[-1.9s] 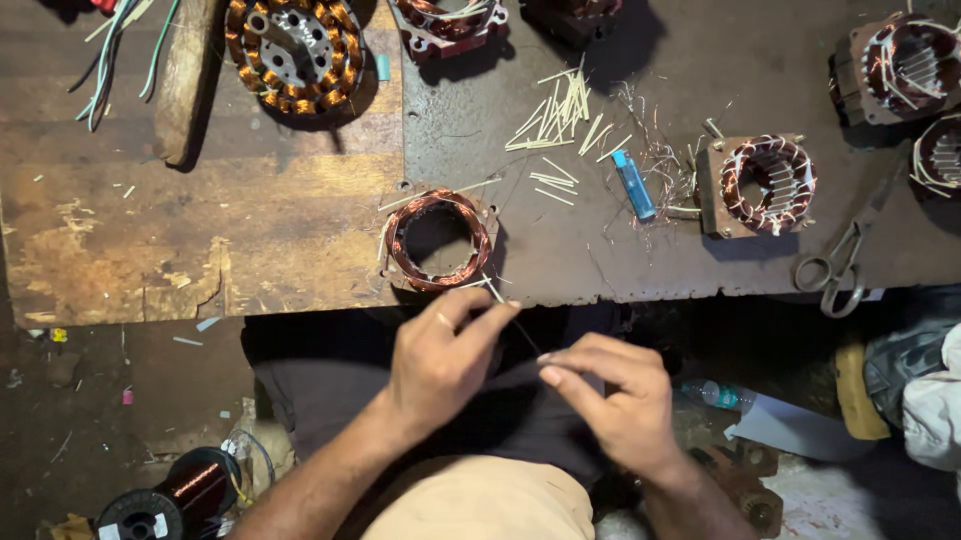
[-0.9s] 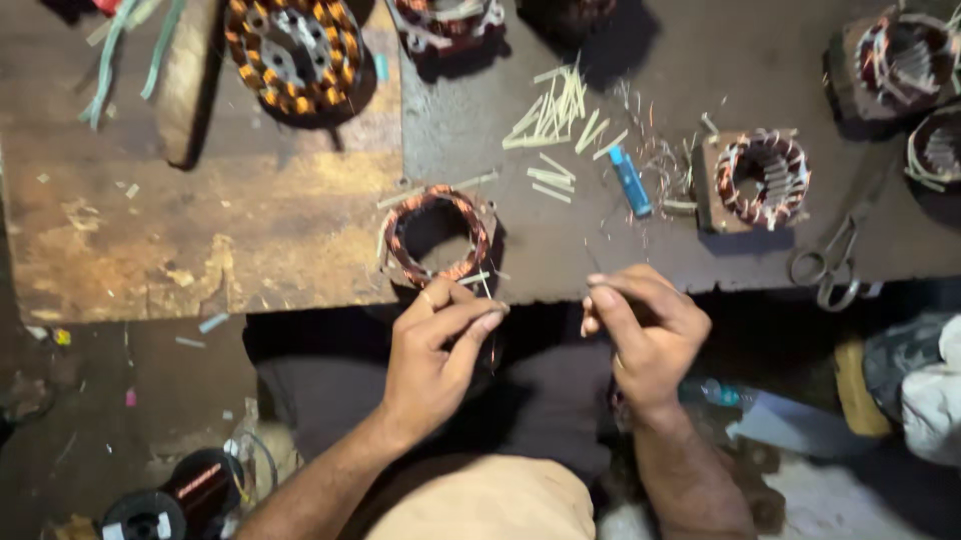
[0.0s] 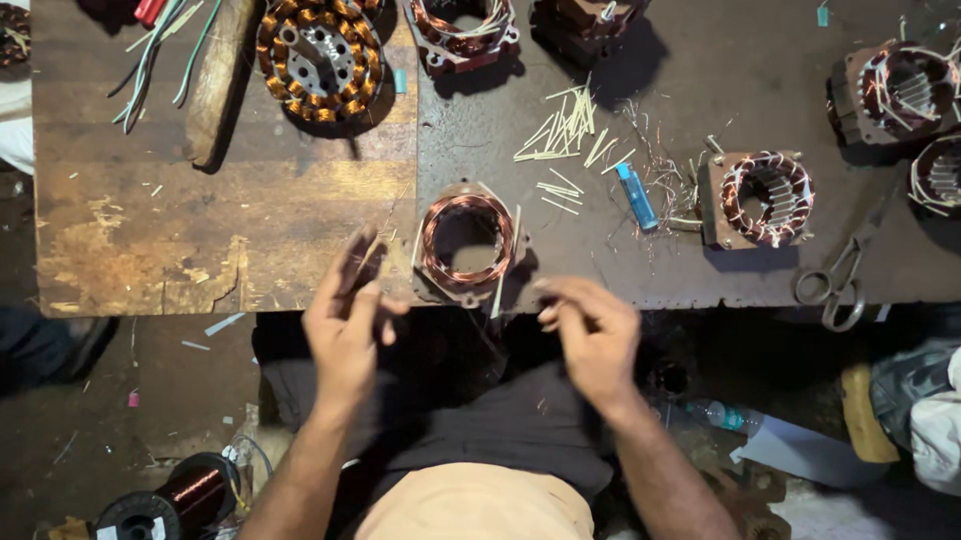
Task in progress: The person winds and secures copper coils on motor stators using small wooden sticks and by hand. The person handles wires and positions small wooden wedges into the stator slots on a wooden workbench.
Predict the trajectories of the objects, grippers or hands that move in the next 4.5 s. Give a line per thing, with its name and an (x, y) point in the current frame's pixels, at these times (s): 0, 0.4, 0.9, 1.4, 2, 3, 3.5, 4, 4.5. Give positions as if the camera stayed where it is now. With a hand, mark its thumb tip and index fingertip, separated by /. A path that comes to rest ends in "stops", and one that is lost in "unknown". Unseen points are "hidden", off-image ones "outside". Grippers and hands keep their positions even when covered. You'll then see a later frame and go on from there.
thin cream stick: (566, 181) (566, 181) (566, 181) (566, 181) (566, 181) (652, 301) (735, 418) (650, 377) hidden
left hand: (376, 287)/(358, 240) (420, 301)/(384, 255) (468, 170)/(494, 149) (437, 317)/(397, 259) (502, 319)/(501, 299) (552, 326)/(558, 302) (599, 368)/(628, 344) (594, 358)/(601, 326) (573, 353)/(584, 340)
right hand: (560, 287)/(544, 270) (540, 270)/(536, 242) (535, 272)/(535, 243) (500, 337)/(504, 315) (547, 383)/(555, 361) (630, 270)/(653, 228) (718, 400)/(817, 409) (648, 372)/(706, 371) (547, 324)/(594, 274)

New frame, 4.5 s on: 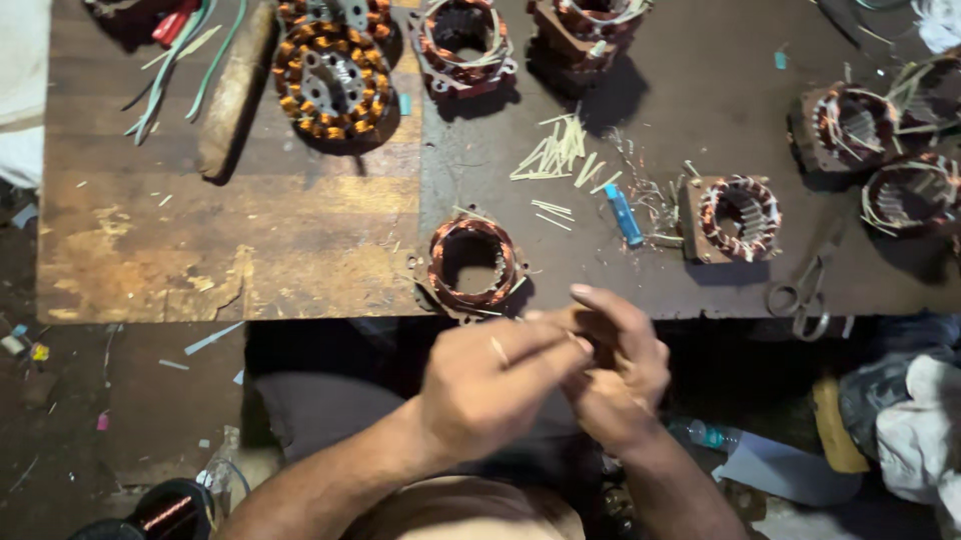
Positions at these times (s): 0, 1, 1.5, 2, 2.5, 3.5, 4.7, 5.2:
left hand: (569, 358)/(579, 343) (465, 335)/(459, 305) (507, 315)/(507, 298) (514, 311)/(521, 299) (511, 311)/(522, 295) (506, 315)/(517, 298) (491, 318)/(515, 294) (491, 316)/(513, 292)
right hand: (541, 337)/(583, 287) (516, 276)/(521, 256) (582, 332)/(582, 321) (611, 342)/(618, 330) (544, 323)/(553, 310) (604, 320)/(623, 307) (532, 325)/(540, 317) (533, 322)/(542, 316)

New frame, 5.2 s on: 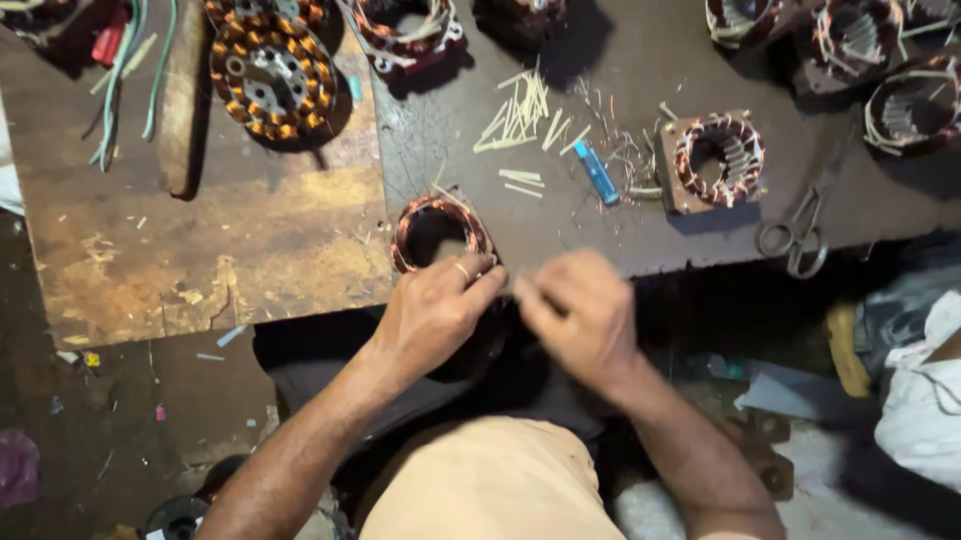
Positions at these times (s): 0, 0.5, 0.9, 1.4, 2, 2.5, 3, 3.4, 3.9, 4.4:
left hand: (479, 295)/(498, 270) (481, 295)/(499, 272) (485, 292)/(499, 272) (493, 289)/(504, 270) (495, 296)/(505, 280) stops
right hand: (519, 300)/(527, 293) (522, 299)/(531, 292) (513, 305)/(523, 298) (515, 307)/(524, 299) (525, 297)/(537, 294) (525, 292)/(533, 280) (521, 295)/(533, 293) (579, 298)/(588, 290) (533, 292)/(538, 282) (528, 297)/(537, 295)

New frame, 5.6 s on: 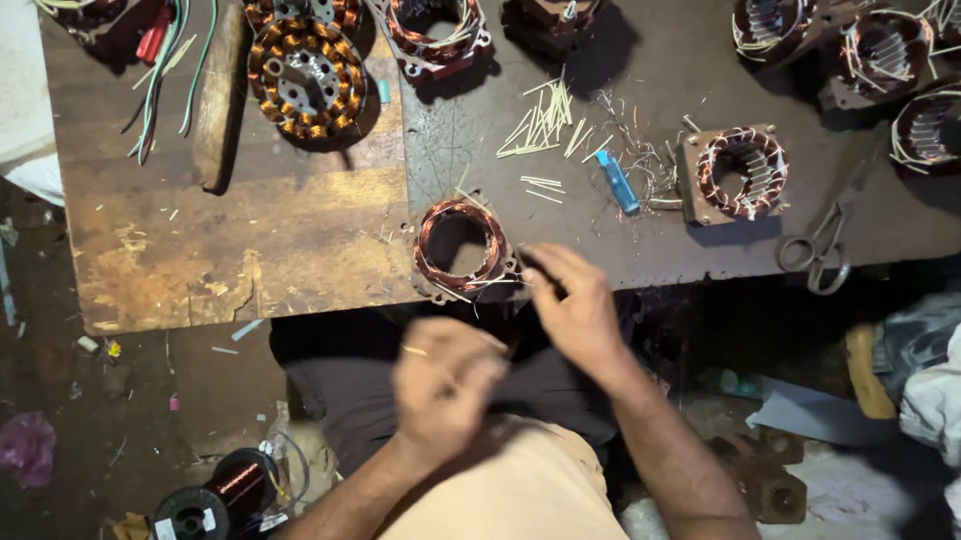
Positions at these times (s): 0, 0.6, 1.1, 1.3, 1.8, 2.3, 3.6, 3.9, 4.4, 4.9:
thin cream stick: (544, 197) (533, 193) (555, 227) (558, 288) (541, 326) (530, 324) hidden hidden hidden hidden
left hand: (494, 360)/(491, 337) (468, 287)/(461, 271) (454, 313)/(436, 275) (482, 303)/(480, 286) (498, 324)/(498, 310) (500, 325)/(499, 310) (488, 312)/(485, 282) (486, 302)/(488, 280) (516, 287)/(528, 267) (512, 291)/(520, 275)
right hand: (528, 270)/(527, 246) (542, 203)/(547, 191) (572, 236)/(576, 216) (567, 291)/(563, 280) (547, 325)/(558, 316) (536, 324)/(545, 311) (520, 256)/(521, 232) (583, 261)/(588, 250) (578, 341)/(579, 327) (593, 349)/(602, 339)

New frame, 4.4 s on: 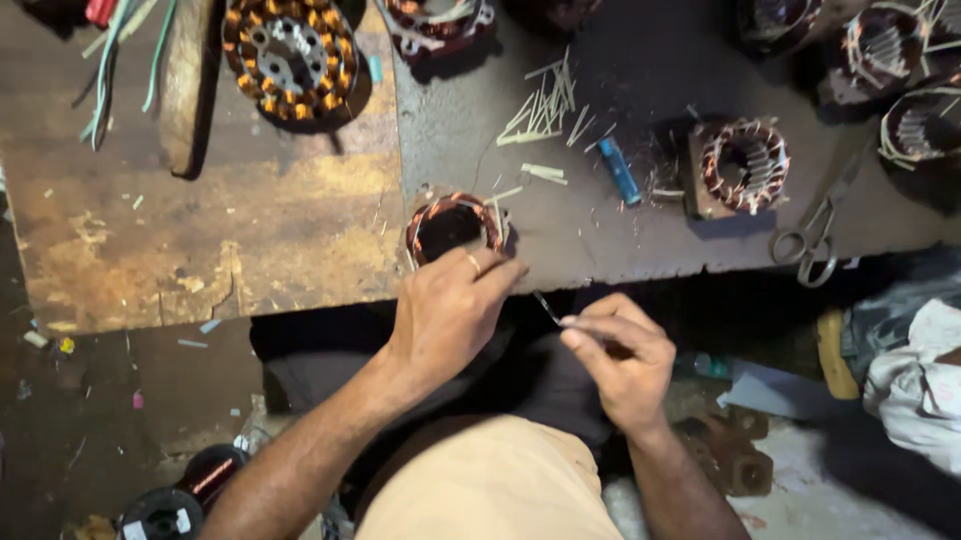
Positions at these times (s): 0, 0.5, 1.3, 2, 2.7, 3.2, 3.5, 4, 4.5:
left hand: (507, 278)/(520, 258) (502, 282)/(511, 266) (496, 282)/(512, 249) (491, 296)/(510, 267) stops
right hand: (569, 331)/(570, 317) (589, 345)/(599, 336) (532, 294)/(539, 279) (533, 278)/(540, 270) (531, 269)/(537, 261) (533, 268)/(539, 259) (520, 297)/(530, 290) (522, 290)/(529, 283) (530, 282)/(539, 275)

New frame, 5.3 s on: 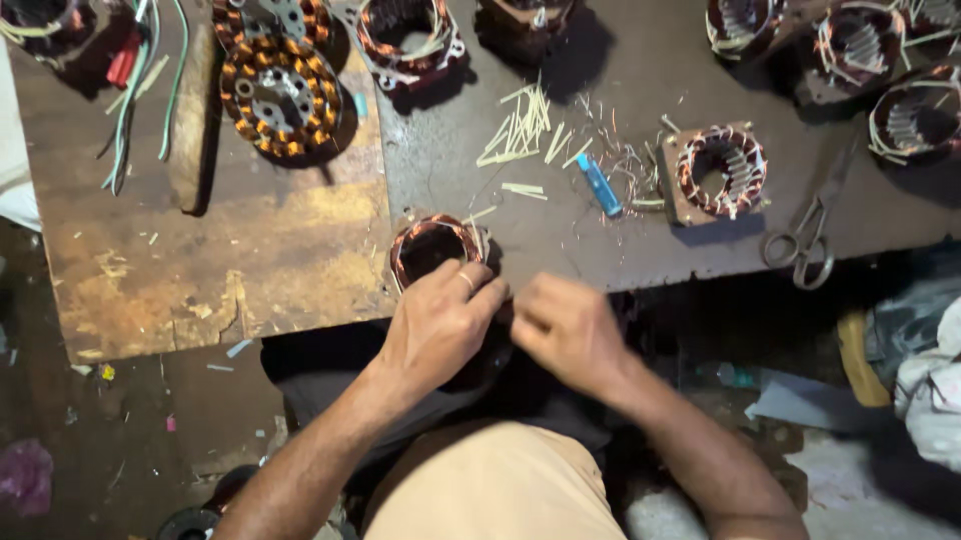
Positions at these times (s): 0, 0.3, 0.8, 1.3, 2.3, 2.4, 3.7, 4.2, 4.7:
copper-wound motor stator: (438, 258) (436, 255) (434, 256) (433, 258) (433, 260) (431, 255) (428, 248) (409, 255) (411, 257)
left hand: (487, 299)/(500, 277) (485, 300)/(500, 275) (487, 297)/(500, 277) (497, 299)/(504, 270) (490, 301)/(499, 281) (491, 304)/(498, 284) (352, 291)/(311, 242) (461, 303)/(454, 285) (416, 385)/(405, 367)
right hand: (511, 314)/(519, 307) (508, 322)/(514, 313) (511, 322)/(515, 307) (530, 302)/(531, 285) (518, 308)/(523, 297) (535, 282)/(539, 272) (507, 319)/(483, 301) (541, 192)/(544, 180) (527, 189)/(530, 181)

